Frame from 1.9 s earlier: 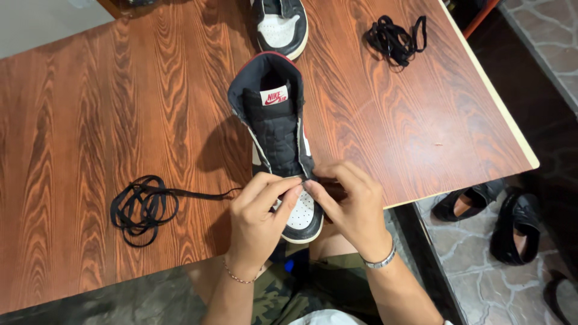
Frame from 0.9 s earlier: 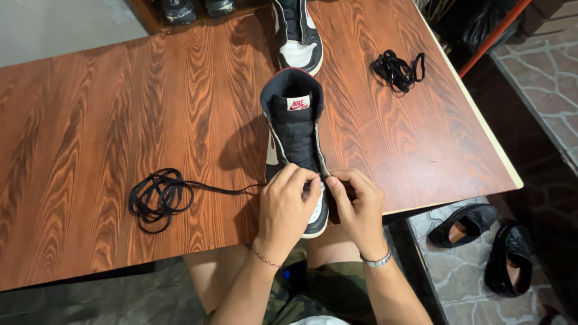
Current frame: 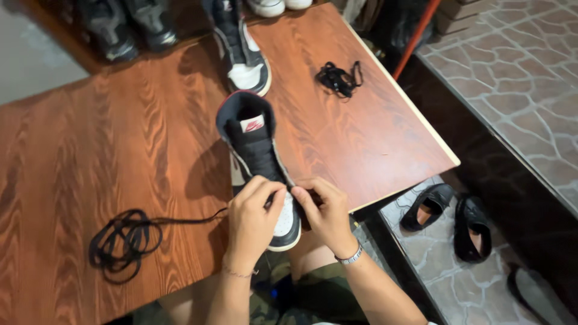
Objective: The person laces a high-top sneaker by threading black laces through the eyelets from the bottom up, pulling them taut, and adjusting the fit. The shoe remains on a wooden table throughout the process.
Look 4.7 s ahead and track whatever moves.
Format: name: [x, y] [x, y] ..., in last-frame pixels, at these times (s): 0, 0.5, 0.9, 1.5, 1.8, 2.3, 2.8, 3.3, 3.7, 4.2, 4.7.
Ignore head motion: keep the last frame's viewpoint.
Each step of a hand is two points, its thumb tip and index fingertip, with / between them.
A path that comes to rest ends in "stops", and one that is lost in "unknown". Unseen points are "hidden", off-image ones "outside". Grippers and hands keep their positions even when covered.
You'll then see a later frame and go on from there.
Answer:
black, white and red high-top sneaker: [258, 162] [262, 163] [265, 162] [261, 163] [264, 163] [262, 155] [261, 146] [261, 154] [262, 164] [270, 168] [270, 168]
flat black shoelace: [132, 240] [146, 241] [150, 244] [143, 245] [136, 233] [211, 216] [209, 197] [207, 204] [270, 191] [279, 193] [278, 191]
left hand: [283, 190]/[281, 188] [288, 189]/[286, 189] [294, 188]/[290, 189] [292, 190]/[288, 189] [279, 193]/[272, 178] [269, 195]/[262, 169] [260, 183]/[259, 169] [261, 187]/[259, 171] [258, 193]/[257, 179] [262, 197]/[256, 199] [253, 202]/[245, 200]
right hand: [296, 189]/[297, 185] [298, 192]/[298, 187] [301, 189]/[298, 187] [300, 186]/[298, 186] [305, 181]/[304, 184] [401, 126]/[396, 133] [326, 151]/[323, 149] [313, 170]/[319, 171] [378, 141]/[388, 129] [302, 186]/[304, 181] [306, 187]/[309, 184]

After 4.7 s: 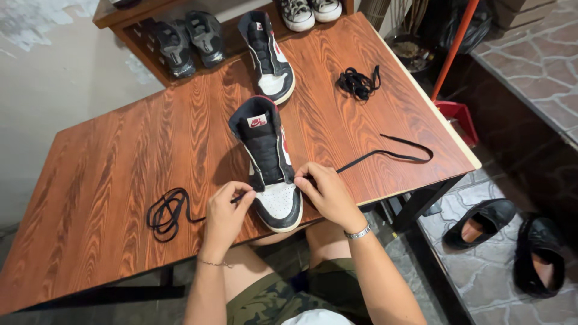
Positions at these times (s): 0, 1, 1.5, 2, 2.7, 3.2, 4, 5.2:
black, white and red high-top sneaker: [266, 161] [269, 148] [272, 149] [261, 152] [256, 154] [252, 152] [247, 154] [257, 159]
flat black shoelace: [274, 183] [290, 179] [295, 178] [288, 181] [274, 180] [279, 176] [255, 178] [271, 182]
left hand: [253, 192]/[247, 190] [281, 185]/[278, 177] [284, 186]/[284, 171] [278, 183]/[273, 179] [276, 180]/[270, 172] [273, 179]/[267, 173] [237, 183]/[233, 180] [252, 179]/[252, 175]
right hand: [296, 180]/[300, 178] [302, 179]/[305, 179] [307, 179]/[309, 177] [298, 183]/[297, 179] [294, 177]/[287, 178] [332, 150]/[330, 152] [282, 170]/[279, 163] [291, 181]/[294, 176]

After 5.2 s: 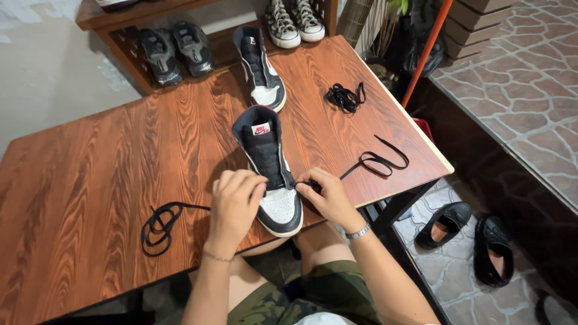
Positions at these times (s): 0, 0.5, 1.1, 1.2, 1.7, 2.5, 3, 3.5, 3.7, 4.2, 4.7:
flat black shoelace: [278, 188] [285, 184] [286, 189] [284, 189] [287, 190] [279, 187] [283, 181] [291, 183] [285, 182] [279, 183] [267, 188]
left hand: [263, 185]/[263, 181] [274, 184]/[274, 183] [274, 193]/[274, 182] [274, 192]/[274, 180] [276, 191]/[276, 186] [254, 181]/[250, 179] [264, 187]/[250, 170] [286, 181]/[266, 153] [285, 180]/[264, 152] [259, 187]/[256, 185] [253, 189]/[251, 190]
right hand: [298, 187]/[300, 182] [297, 187]/[301, 182] [299, 193]/[301, 188] [301, 194]/[301, 188] [304, 188]/[303, 184] [297, 183]/[296, 182] [297, 175]/[296, 181] [297, 177]/[298, 182] [321, 167]/[321, 170] [307, 175]/[307, 165] [273, 192]/[273, 183]

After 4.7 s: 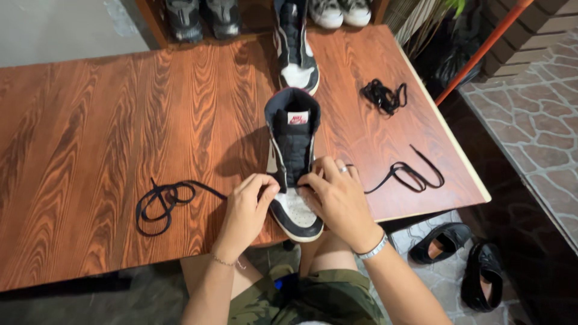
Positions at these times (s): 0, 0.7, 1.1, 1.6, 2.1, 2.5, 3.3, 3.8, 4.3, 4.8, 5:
black, white and red high-top sneaker: [294, 158] [298, 155] [306, 160] [306, 159] [302, 160] [298, 160] [301, 157] [304, 158] stops
flat black shoelace: [293, 187] [297, 183] [298, 185] [301, 195] [303, 187] [300, 186] [304, 185] [313, 185] [315, 187] [307, 188] [306, 189]
left hand: [276, 185]/[273, 185] [266, 200]/[264, 198] [268, 193]/[270, 191] [287, 193]/[281, 186] [285, 194]/[278, 185] [281, 192]/[275, 186] [248, 164]/[244, 164] stops
right hand: [300, 193]/[302, 183] [306, 194]/[311, 186] [312, 200]/[311, 184] [312, 202]/[314, 191] [332, 192]/[328, 181] [321, 190]/[323, 177] [318, 177]/[311, 167] [336, 194]/[330, 180] [334, 188]/[336, 182] [316, 195]/[317, 186] [324, 194]/[323, 185]

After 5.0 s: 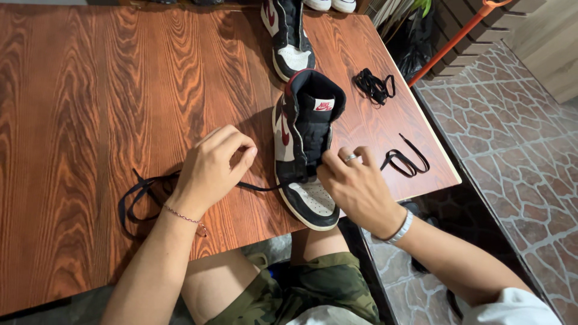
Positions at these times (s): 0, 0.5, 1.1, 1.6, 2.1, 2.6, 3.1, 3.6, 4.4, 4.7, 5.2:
left hand: [253, 149]/[247, 149] [254, 149]/[247, 147] [251, 150]/[246, 148] [251, 151]/[245, 150] [247, 155]/[242, 152] [245, 154]/[240, 151] [248, 156]/[242, 154] [247, 155]/[241, 153] [252, 159]/[247, 156] [254, 158]/[247, 157] [298, 178]/[306, 163]
right hand: [329, 182]/[328, 173] [328, 169]/[326, 164] [340, 180]/[338, 173] [336, 172]/[334, 182] [327, 186]/[330, 174] [321, 178]/[319, 175] [330, 174]/[325, 171] [330, 175]/[332, 174] [327, 197]/[320, 184] [308, 189]/[309, 181] [308, 184]/[312, 173]

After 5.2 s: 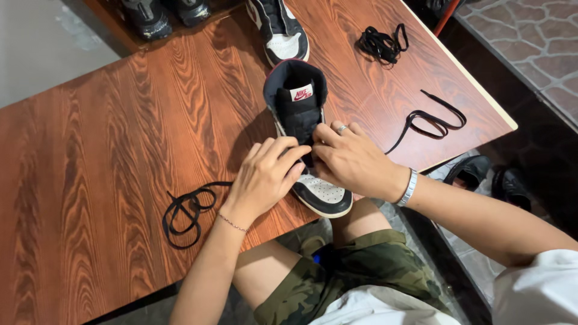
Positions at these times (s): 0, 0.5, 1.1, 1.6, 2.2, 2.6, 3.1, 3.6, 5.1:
flat black shoelace: [310, 167] [319, 164] [319, 165] [314, 165] [314, 167] [316, 165] [315, 165] [318, 161] [367, 176]
left hand: [302, 165]/[305, 149] [307, 173]/[302, 163] [306, 174]/[301, 160] [295, 175]/[290, 169] [297, 243]/[288, 244] [347, 299]/[344, 284] [299, 173]/[291, 174] [331, 232]/[326, 234] [460, 183]/[455, 182]
right hand: [317, 167]/[318, 155] [345, 165]/[345, 154] [354, 153]/[356, 151] [327, 158]/[329, 140] [379, 196]/[380, 189] [373, 266]/[376, 258] [332, 172]/[337, 156] [362, 205]/[364, 199] [440, 209]/[455, 193]

